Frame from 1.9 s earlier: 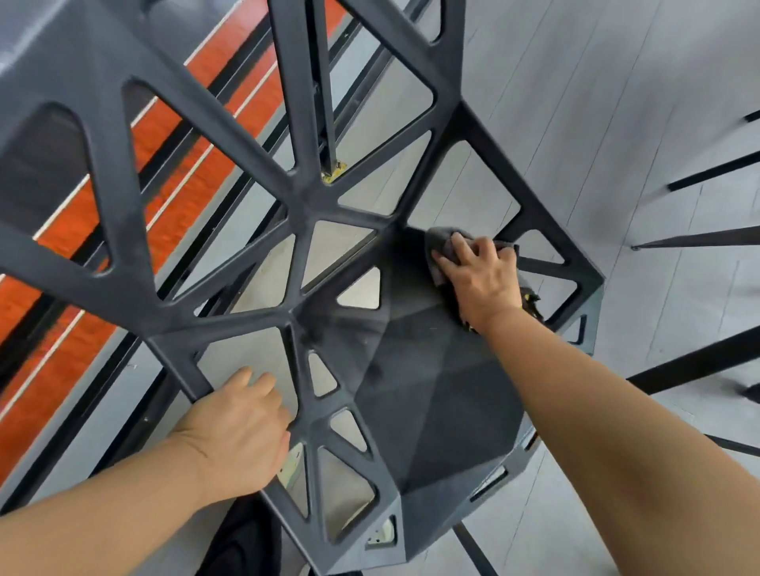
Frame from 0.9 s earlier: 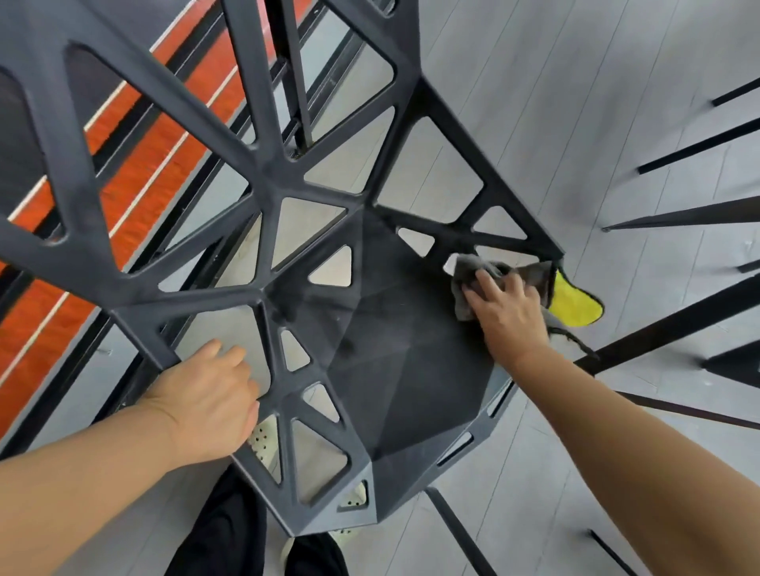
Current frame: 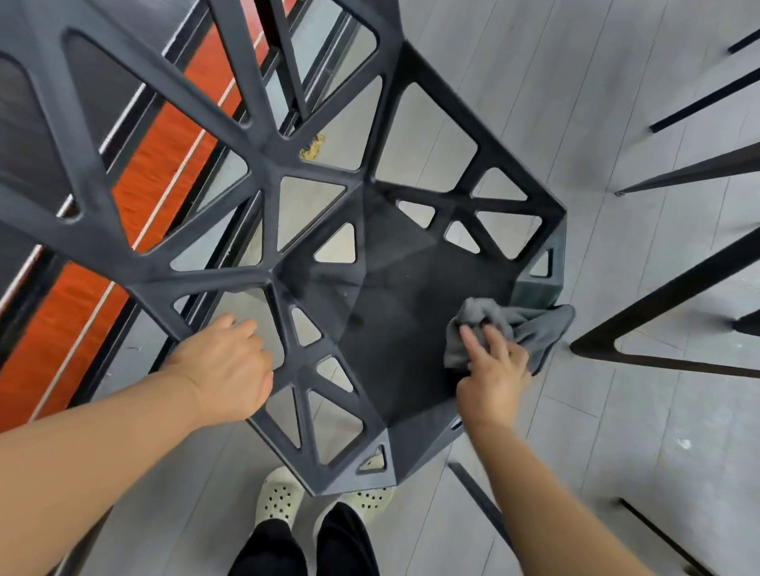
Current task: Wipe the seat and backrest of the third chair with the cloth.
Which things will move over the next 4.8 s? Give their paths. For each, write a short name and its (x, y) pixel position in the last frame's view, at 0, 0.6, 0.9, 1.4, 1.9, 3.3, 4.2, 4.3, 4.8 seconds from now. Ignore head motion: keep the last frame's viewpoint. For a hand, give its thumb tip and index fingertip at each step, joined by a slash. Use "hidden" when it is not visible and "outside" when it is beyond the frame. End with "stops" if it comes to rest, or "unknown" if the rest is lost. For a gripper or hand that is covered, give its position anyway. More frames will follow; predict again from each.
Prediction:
gray and yellow cleaning cloth: (505, 335) (544, 313) (511, 364) (353, 511) (377, 433) (325, 408) hidden hidden hidden
left hand: (277, 365)/(257, 364) (325, 447)/(321, 378) (318, 445)/(299, 393) (318, 441)/(289, 405) (310, 435)/(288, 420) (223, 357)/(202, 357) unknown
right hand: (477, 379)/(463, 330) (541, 339)/(544, 285) (509, 395)/(518, 341) (340, 560)/(344, 485) (375, 446)/(369, 396) (304, 405)/(277, 362) unknown

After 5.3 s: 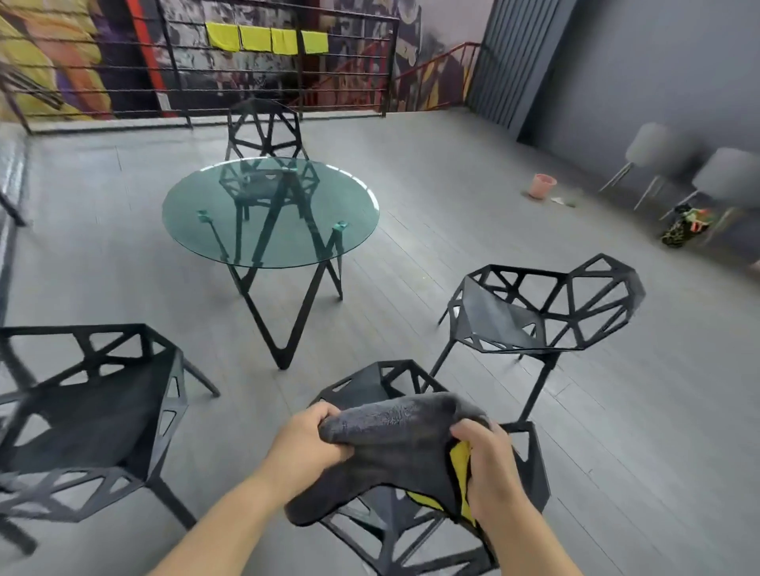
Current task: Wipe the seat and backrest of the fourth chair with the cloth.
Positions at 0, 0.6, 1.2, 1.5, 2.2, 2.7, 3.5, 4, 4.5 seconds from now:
gray and yellow cleaning cloth: (392, 451) (551, 415) (600, 336) (582, 293) (634, 227) (631, 195) (543, 145) (474, 124) (400, 107)
left hand: (350, 456)/(348, 433) (489, 392)/(477, 397) (597, 317)/(588, 325) (577, 293)/(574, 288) (632, 227)/(629, 224) (629, 192)/(627, 190) (541, 138)/(539, 140) (468, 121)/(468, 122) (394, 105)/(393, 106)
right hand: (450, 431)/(439, 417) (611, 396)/(605, 396) (614, 344)/(584, 322) (594, 294)/(582, 286) (648, 243)/(636, 223) (640, 207)/(625, 190) (546, 151)/(537, 144) (478, 127)/(471, 122) (407, 107)/(396, 104)

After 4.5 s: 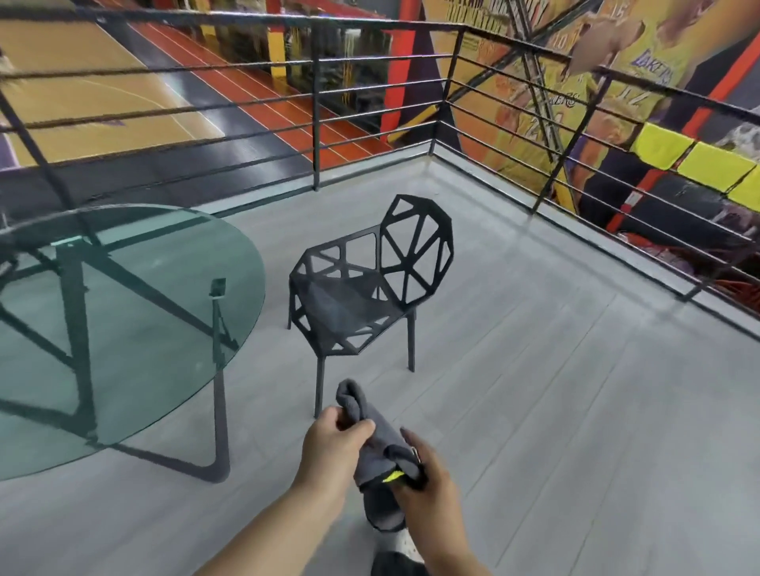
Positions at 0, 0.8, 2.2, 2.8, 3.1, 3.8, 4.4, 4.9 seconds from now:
gray and yellow cleaning cloth: (378, 454) (363, 283) (372, 316) (364, 287) (368, 317) (344, 284) (371, 281) (371, 280)
left hand: (368, 423)/(362, 423) (326, 297)/(330, 298) (334, 308)/(328, 300) (337, 314)/(330, 310) (332, 312)/(329, 313) (320, 290)/(317, 287) (324, 293)/(315, 285) (340, 293)/(337, 285)
right hand: (388, 486)/(388, 432) (369, 284)/(362, 273) (356, 330)/(353, 312) (348, 293)/(346, 282) (359, 329)/(351, 312) (331, 290)/(326, 279) (356, 290)/(355, 277) (361, 286)/(360, 275)

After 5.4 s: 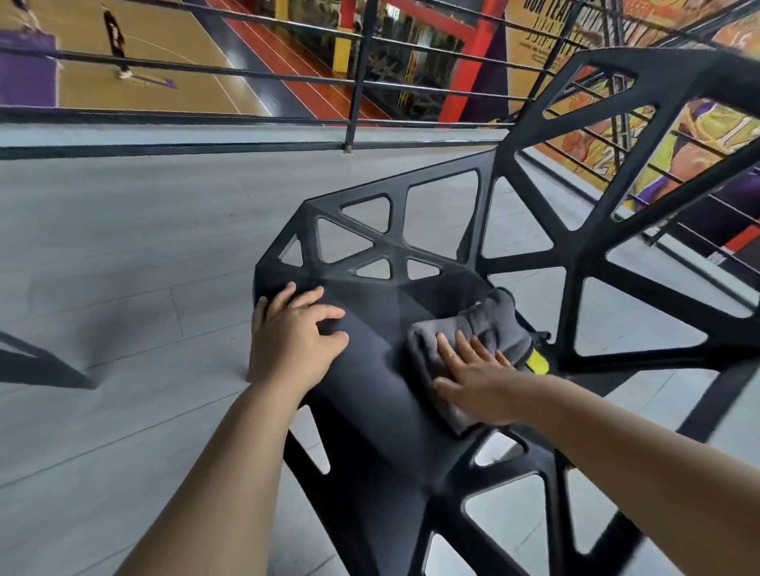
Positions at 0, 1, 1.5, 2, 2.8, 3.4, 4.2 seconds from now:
gray and yellow cleaning cloth: (475, 350) (480, 311) (483, 299) (512, 388) (537, 388) (457, 496) (308, 362)
left hand: (342, 328)/(344, 306) (370, 362)/(368, 339) (366, 362)/(368, 340) (364, 338)/(369, 320) (343, 330)/(360, 327) (341, 318)/(358, 337) (119, 375)/(147, 362)
right hand: (430, 378)/(436, 332) (469, 282)/(466, 272) (472, 272)/(464, 262) (515, 361)/(502, 360) (532, 369)/(524, 361) (404, 542)/(366, 477) (217, 406)/(207, 379)

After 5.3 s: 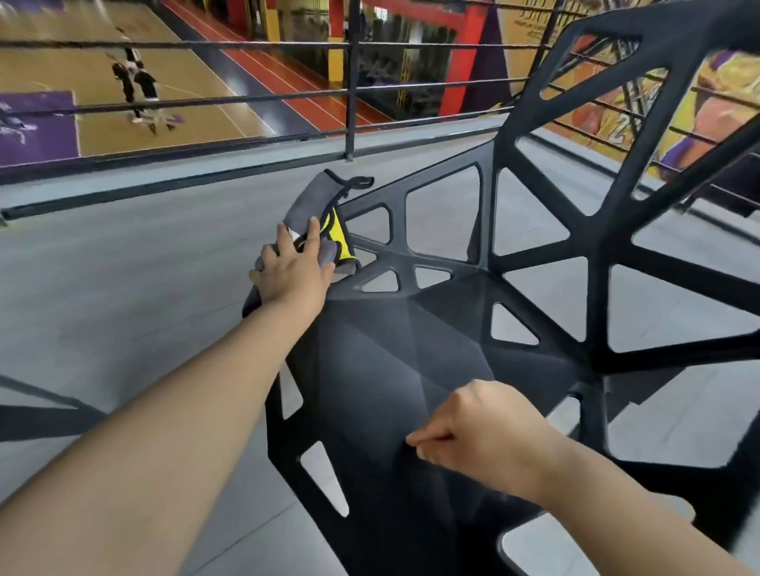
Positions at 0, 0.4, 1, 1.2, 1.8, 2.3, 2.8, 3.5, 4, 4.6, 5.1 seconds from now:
gray and yellow cleaning cloth: (315, 235) (318, 272) (379, 246) (423, 257) (447, 258) (468, 251) (599, 413) (572, 311) (442, 258) (492, 162) (370, 236)
left hand: (328, 259)/(310, 217) (313, 305)/(323, 268) (397, 280)/(412, 251) (437, 282)/(456, 260) (462, 287)/(482, 261) (463, 269)/(488, 253) (608, 451)/(655, 449) (412, 309)/(412, 315) (413, 311)/(407, 314) (412, 311)/(408, 313) (404, 304)/(391, 302)
right hand: (416, 436)/(401, 432) (368, 441)/(391, 386) (414, 402)/(403, 360) (381, 481)/(391, 391) (420, 481)/(406, 447) outside/(546, 452) (656, 398)/(682, 347) (536, 318)/(545, 290) (424, 277)/(416, 255) (486, 184)/(503, 140) (374, 259)/(357, 243)

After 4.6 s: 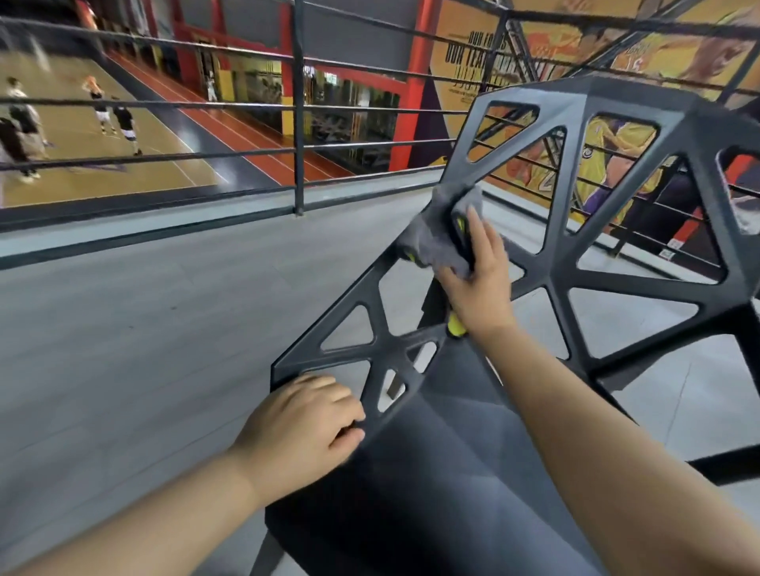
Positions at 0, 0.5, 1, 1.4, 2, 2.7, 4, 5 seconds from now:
gray and yellow cleaning cloth: (445, 240) (305, 337) (356, 298) (473, 192) (449, 304) (446, 290) (469, 170) (453, 173)
left hand: (362, 433)/(358, 433) (351, 425)/(333, 426) (351, 432)/(346, 429) (404, 318)/(379, 241) (393, 339)/(375, 264) stops
right hand: (440, 263)/(455, 217) (311, 366)/(289, 346) (389, 311)/(357, 294) (500, 214)/(486, 173) (460, 335)/(442, 313) (471, 304)/(458, 287) (458, 174)/(467, 158) (456, 216)/(455, 164)

